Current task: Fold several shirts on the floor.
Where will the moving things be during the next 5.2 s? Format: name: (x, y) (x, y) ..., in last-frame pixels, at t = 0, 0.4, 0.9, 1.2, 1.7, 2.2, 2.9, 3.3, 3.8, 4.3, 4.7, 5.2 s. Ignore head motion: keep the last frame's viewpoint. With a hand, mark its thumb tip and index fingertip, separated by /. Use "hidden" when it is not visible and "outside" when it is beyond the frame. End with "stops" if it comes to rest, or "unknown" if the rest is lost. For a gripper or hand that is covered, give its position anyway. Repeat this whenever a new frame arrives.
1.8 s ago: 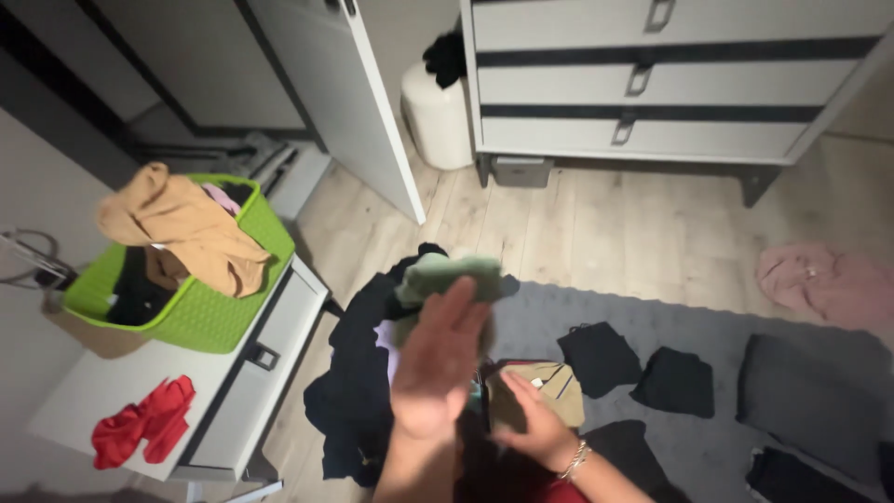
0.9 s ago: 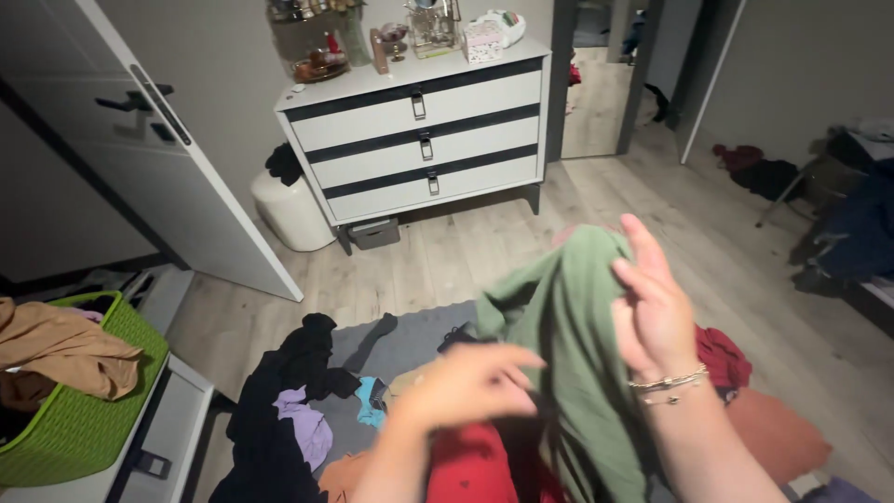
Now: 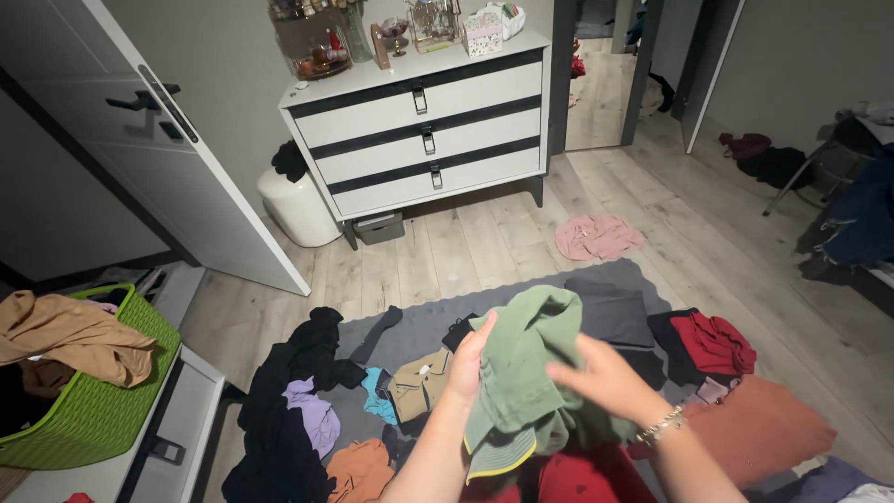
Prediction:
green polo shirt with yellow trim: (528, 377) (537, 368) (566, 426) (561, 442) (565, 426) (580, 431) (580, 431) (582, 426) (582, 425) (583, 424) (583, 420) (584, 417)
left hand: (488, 312)/(518, 320) (416, 316)/(438, 313) (486, 376)/(488, 356) (499, 444)/(492, 405) (440, 393)/(440, 384) (503, 440)/(497, 431) (520, 419)/(511, 413) (521, 420)/(516, 414) (524, 425)/(518, 420) (525, 429)/(518, 391) (528, 428)/(525, 418) (534, 430)/(529, 423)
right hand: (551, 370)/(543, 340) (649, 315)/(637, 301) (649, 354)/(657, 353) (583, 393)/(588, 391) (525, 463)/(535, 440) (532, 431)/(535, 428) (539, 429)/(534, 422) (534, 426)/(531, 421) (531, 433)/(531, 423) (530, 439)/(534, 428) (537, 433)/(539, 425) (544, 431)/(545, 424)

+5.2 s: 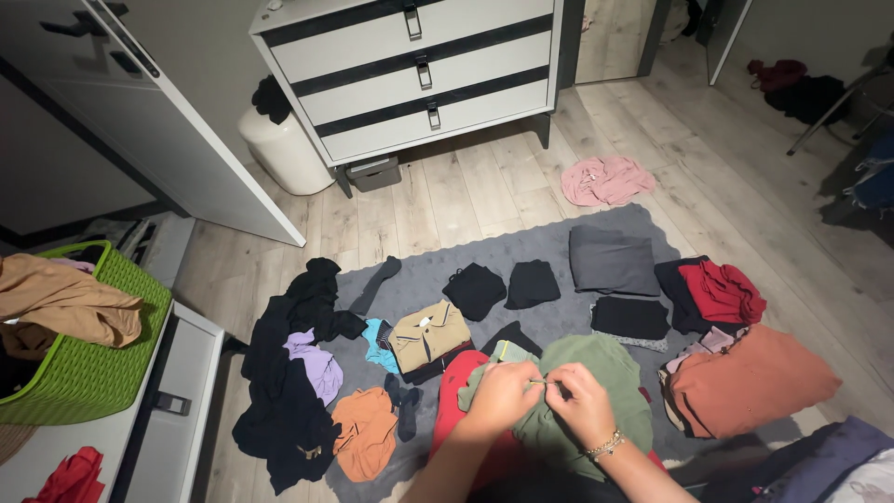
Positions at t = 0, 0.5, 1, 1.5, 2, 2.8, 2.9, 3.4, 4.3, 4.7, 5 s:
green polo shirt with yellow trim: (594, 374) (594, 374) (551, 389) (554, 400) (555, 400) (561, 409) (561, 410) (562, 416) (592, 245) (567, 260) (563, 252)
left hand: (541, 388)/(535, 381) (541, 391)/(542, 380) (565, 452)/(569, 450) (532, 386)/(506, 366) (465, 349)/(474, 351) (460, 347)/(486, 355) (462, 354)/(485, 360) (484, 415)/(510, 391) (453, 174)/(453, 150) (414, 152)/(417, 139) (398, 135)/(405, 125)
right hand: (550, 387)/(551, 380) (549, 389)/(552, 384) (548, 375)/(550, 379) (580, 368)/(552, 354) (622, 349)/(595, 344) (606, 363)/(589, 372) (613, 361)/(596, 370) (598, 408)/(569, 384) (759, 108)/(789, 97) (722, 132)/(737, 111) (737, 67)/(733, 53)

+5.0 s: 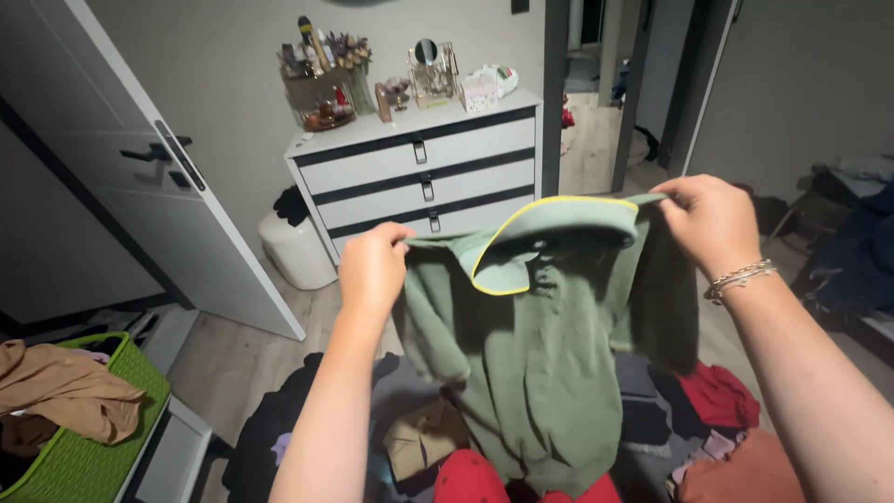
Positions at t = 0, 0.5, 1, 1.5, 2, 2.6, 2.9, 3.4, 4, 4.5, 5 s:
green polo shirt with yellow trim: (542, 342) (542, 336) (553, 387) (536, 342) (531, 464) (522, 494) (525, 493) outside outside outside outside
left hand: (404, 243)/(410, 236) (412, 276)/(423, 255) (414, 313)/(421, 299) (423, 240)/(430, 227) outside (457, 468)/(449, 467) outside/(462, 487) unknown
right hand: (659, 201)/(655, 192) (701, 225)/(683, 204) (688, 285)/(678, 267) (633, 230)/(627, 214) (683, 502)/outside (581, 475)/(563, 479) outside/(584, 469) outside (522, 437)/(520, 421) (488, 464)/(480, 439) (511, 456)/(497, 455)

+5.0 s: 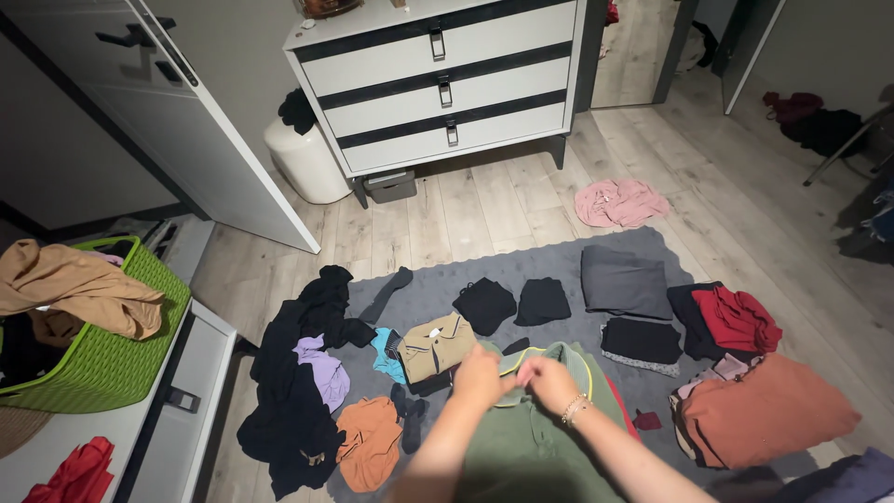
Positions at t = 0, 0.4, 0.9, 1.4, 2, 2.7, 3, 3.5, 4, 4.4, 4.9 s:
green polo shirt with yellow trim: (528, 440) (525, 435) (525, 435) (525, 437) (528, 439) (542, 435) (546, 429) (568, 295) (552, 427) (546, 395) (545, 401)
left hand: (515, 381)/(496, 364) (488, 356)/(488, 350) (494, 352)/(501, 362) (480, 351)/(495, 348) (493, 388)/(494, 376) (502, 369)/(476, 362) (505, 374)/(489, 355) (486, 320)/(480, 268) (478, 474)/(501, 455) (479, 386)/(471, 369) (471, 403)/(479, 392)
right hand: (529, 377)/(515, 376) (513, 342)/(517, 343) (503, 332)/(511, 343) (515, 323)/(521, 325) (548, 414)/(544, 384) (584, 375)/(592, 376) (603, 366)/(592, 377) (649, 310)/(639, 281) (647, 492)/(647, 474) (612, 394)/(615, 368) (628, 414)/(622, 393)

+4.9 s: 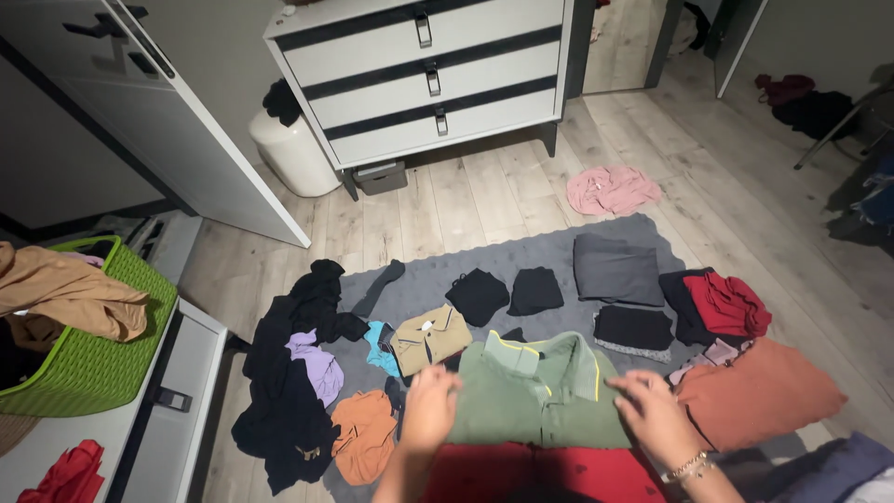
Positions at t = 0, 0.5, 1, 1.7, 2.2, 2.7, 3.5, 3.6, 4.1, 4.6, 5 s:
green polo shirt with yellow trim: (534, 394) (521, 407) (527, 395) (534, 388) (536, 404) (537, 409) (524, 352) (490, 327) (423, 317) stops
left hand: (459, 399)/(467, 388) (499, 366)/(507, 355) (471, 353)/(481, 347) (481, 336)/(491, 338) (476, 338)/(484, 341) (470, 414)/(450, 413) (472, 363)/(457, 337) (444, 345)/(427, 320) (396, 334)/(381, 318) (399, 345)/(397, 326) (391, 347)/(377, 339)
right hand: (616, 405)/(610, 384) (515, 385)/(516, 352) (521, 414)/(508, 409) (525, 429)/(515, 427) (556, 347)/(565, 347) (616, 404)/(620, 416) (562, 338)/(562, 305) (530, 310)/(524, 284) (455, 307)/(446, 284) (451, 344)/(440, 318) (440, 352)/(428, 326)

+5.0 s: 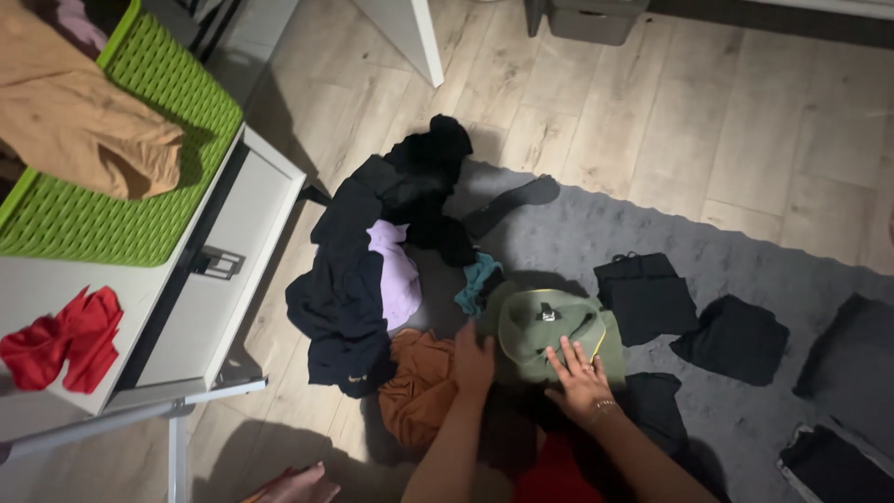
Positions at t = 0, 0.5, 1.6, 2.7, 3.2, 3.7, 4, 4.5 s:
green polo shirt with yellow trim: (549, 335) (529, 345) stops
orange polo shirt with navy trim: (418, 384) (420, 374) outside outside outside outside outside outside
left hand: (486, 341)/(472, 319) (438, 400)/(428, 396) unknown
right hand: (549, 395)/(548, 348) (562, 393)/(560, 340) outside outside outside outside outside outside

